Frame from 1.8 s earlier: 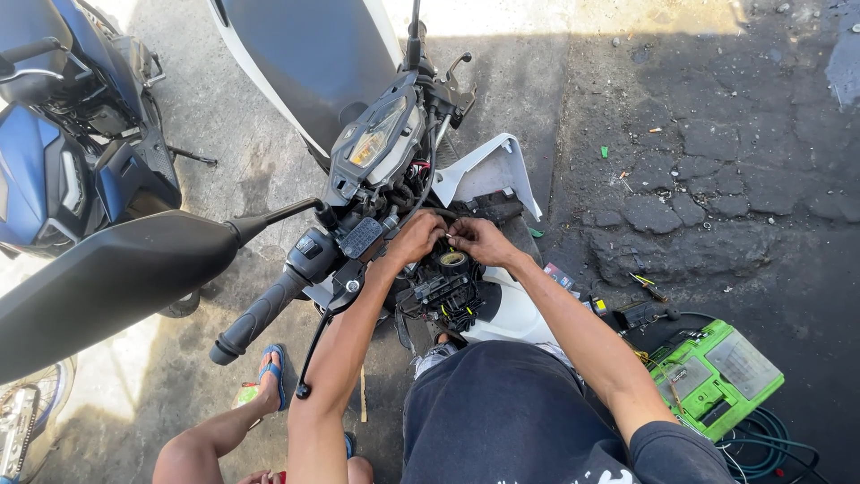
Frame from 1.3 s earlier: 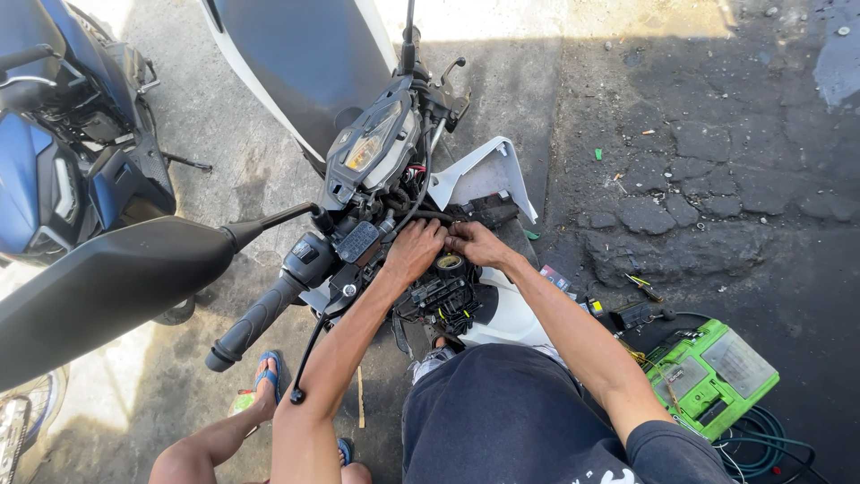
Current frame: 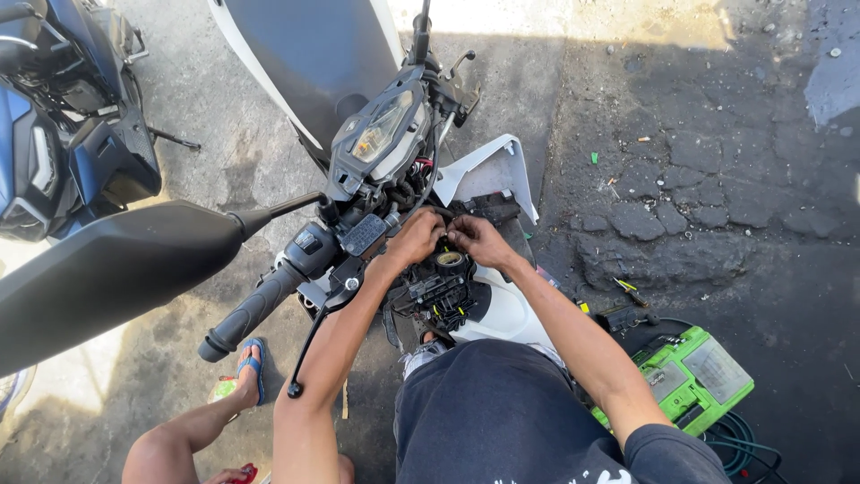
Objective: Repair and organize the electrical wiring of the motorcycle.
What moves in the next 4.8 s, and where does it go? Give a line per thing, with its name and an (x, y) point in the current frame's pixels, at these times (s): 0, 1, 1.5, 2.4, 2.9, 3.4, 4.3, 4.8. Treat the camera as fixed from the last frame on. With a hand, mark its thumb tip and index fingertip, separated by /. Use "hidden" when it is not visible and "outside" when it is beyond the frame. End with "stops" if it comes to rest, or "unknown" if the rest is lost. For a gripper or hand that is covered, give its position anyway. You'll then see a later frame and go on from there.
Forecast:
roll of black electrical tape: (450, 258) (450, 258) (453, 237) (467, 218) (465, 224) (476, 217) (463, 225) hidden
bundle of thin motorcycle wires: (445, 234) (435, 228) (426, 235) (446, 234) stops
left hand: (442, 225)/(440, 229) (420, 235)/(424, 216) (445, 269)/(436, 234) (441, 227)/(436, 231) (438, 234)/(439, 222) (442, 248)/(443, 210) (450, 233)/(445, 213) (456, 227)/(451, 213)
right hand: (447, 234)/(446, 233) (459, 271)/(448, 251) (451, 254)/(453, 244) (449, 228)/(452, 216) (447, 241)/(453, 216) (459, 234)/(457, 212) (448, 241)/(439, 228) (448, 229)/(446, 226)

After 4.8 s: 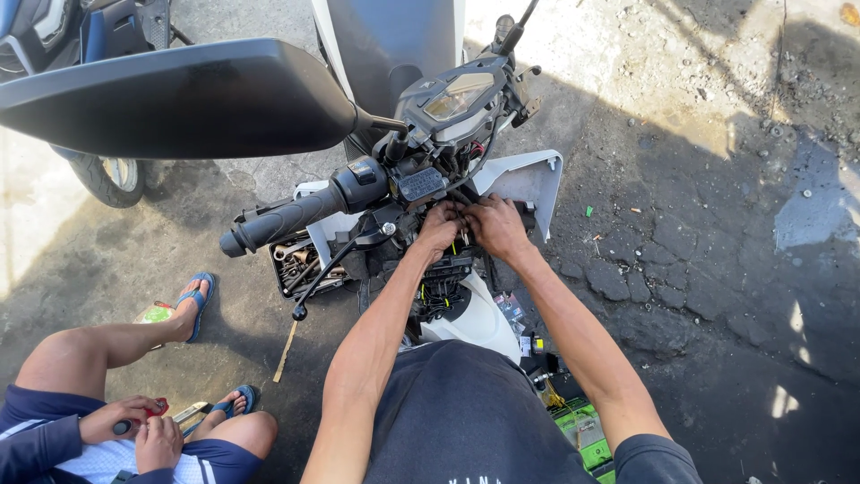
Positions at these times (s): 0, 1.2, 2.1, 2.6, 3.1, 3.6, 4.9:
roll of black electrical tape: hidden (504, 219) (471, 218) (481, 219) (472, 220) stops
left hand: (468, 222)/(468, 208) (463, 204)/(464, 208) (457, 207)/(465, 204) (470, 221)/(465, 220) (462, 215)/(462, 218) (469, 228)/(464, 209) (467, 232)/(464, 206)
right hand: (467, 219)/(465, 216) (485, 222)/(483, 218) (453, 225)/(459, 219) (468, 214)/(466, 211) (477, 210)/(468, 206) (471, 225)/(462, 213) (460, 218)/(460, 212)

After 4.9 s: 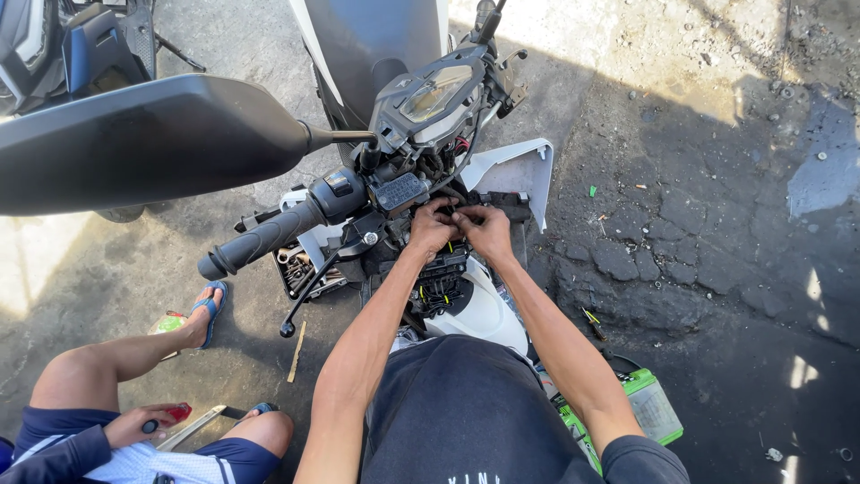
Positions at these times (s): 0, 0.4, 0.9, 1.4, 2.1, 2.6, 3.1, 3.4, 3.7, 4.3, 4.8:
roll of black electrical tape: (465, 216) (456, 213) (482, 213) (485, 220) (524, 246) (543, 235) (454, 244) stops
left hand: (465, 227)/(460, 202) (458, 224)/(459, 200) (459, 212)/(456, 212) (479, 226)/(475, 211) (482, 262)/(468, 215) (541, 356)/(530, 363) (397, 287)/(401, 283) (443, 228)/(463, 215) (434, 208)/(441, 185) (444, 219)/(437, 208) (452, 226)/(448, 214)
right hand: (456, 214)/(456, 208) (459, 206)/(454, 216) (485, 223)/(480, 197) (489, 240)/(482, 213) (514, 247)/(518, 247) (539, 236)/(542, 235) (457, 251)/(456, 237) (463, 232)/(463, 220) (475, 210)/(475, 211) (447, 207)/(450, 207) (451, 213)/(451, 217)

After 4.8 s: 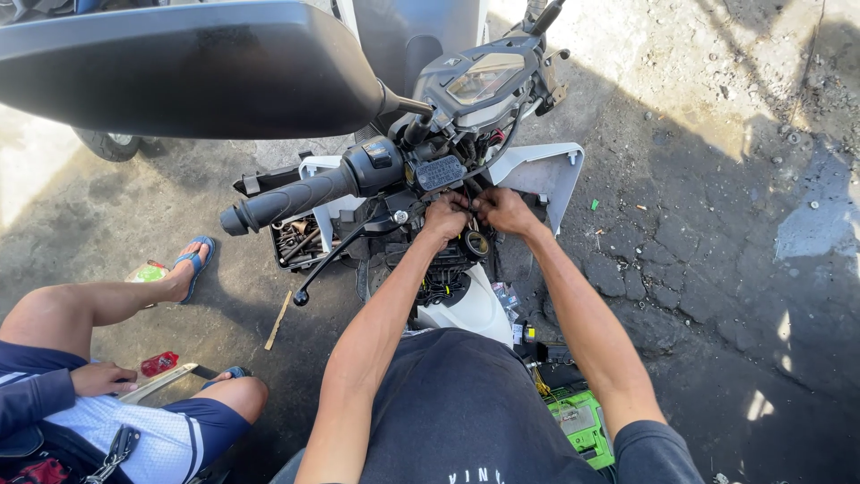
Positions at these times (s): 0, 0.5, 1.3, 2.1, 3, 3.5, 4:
left hand: (471, 218)/(468, 206) (477, 197)/(477, 202) (468, 206)/(465, 200) (493, 202)/(489, 207) (476, 198)/(473, 199) (468, 209)/(477, 192) (479, 196)/(473, 214)
right hand: (474, 205)/(472, 209) (484, 199)/(483, 191) (476, 195)/(470, 196) (473, 213)/(476, 194) (486, 204)/(487, 196) (485, 212)/(471, 205) (473, 195)/(471, 202)

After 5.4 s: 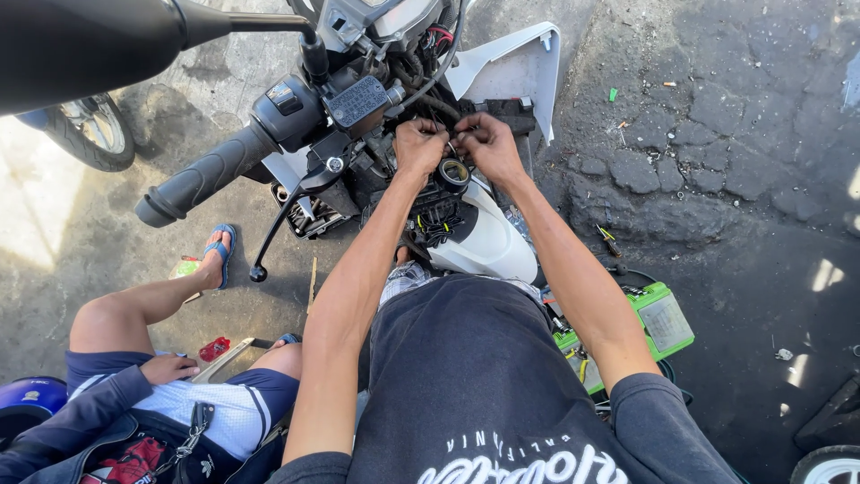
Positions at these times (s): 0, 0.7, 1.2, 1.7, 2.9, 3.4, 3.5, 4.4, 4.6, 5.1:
roll of black electrical tape: (454, 172) (454, 172) (454, 172) (454, 172) (454, 172) (454, 172) (454, 172) (455, 172) (460, 158) (446, 123)
bundle of thin motorcycle wires: (451, 140) (449, 143) (446, 138) (449, 138) (445, 142) (446, 138) (447, 139) (438, 146) (438, 151) (434, 137)
left hand: (443, 135)/(446, 131) (449, 146)/(441, 139) (446, 142)/(448, 146) (447, 136)/(448, 137) (441, 125)/(441, 124) (444, 122)/(447, 123) (444, 122)/(448, 123) (434, 126)/(442, 113) (434, 123)/(443, 110) (430, 119)/(430, 125)
right hand: (459, 135)/(455, 126) (462, 142)/(446, 142) (446, 129)/(446, 135) (448, 142)/(442, 129) (450, 143)/(446, 138) (445, 136)/(445, 135) (445, 136)/(445, 134) (454, 195)/(457, 162) (461, 170)/(467, 153) (443, 128)/(441, 111)

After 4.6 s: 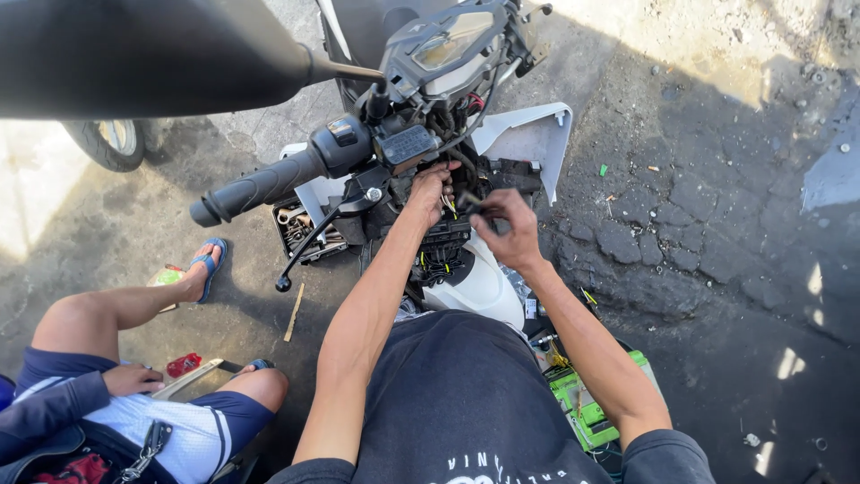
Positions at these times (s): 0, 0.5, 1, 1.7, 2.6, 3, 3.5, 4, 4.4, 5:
roll of black electrical tape: (473, 204) (463, 172) (466, 180) (457, 185) (461, 175) (463, 174) (458, 181) (447, 170) (443, 166) (459, 170)
left hand: (449, 172)/(459, 162) (446, 168)/(444, 172) (446, 160)/(446, 167) (445, 176)/(424, 179) (445, 166)/(446, 167) (438, 161)/(424, 165) (443, 163)/(441, 170) (438, 170)/(436, 159) (441, 177)/(419, 166) (451, 179)/(444, 166)
right hand: (474, 215)/(481, 201) (461, 176)/(461, 161) (456, 178)/(459, 165) (458, 184)/(445, 176) (474, 171)/(459, 161) (461, 173)/(461, 165) (466, 166)/(459, 162) (459, 178)/(450, 174) (464, 147)/(445, 156) (459, 162)/(460, 161)

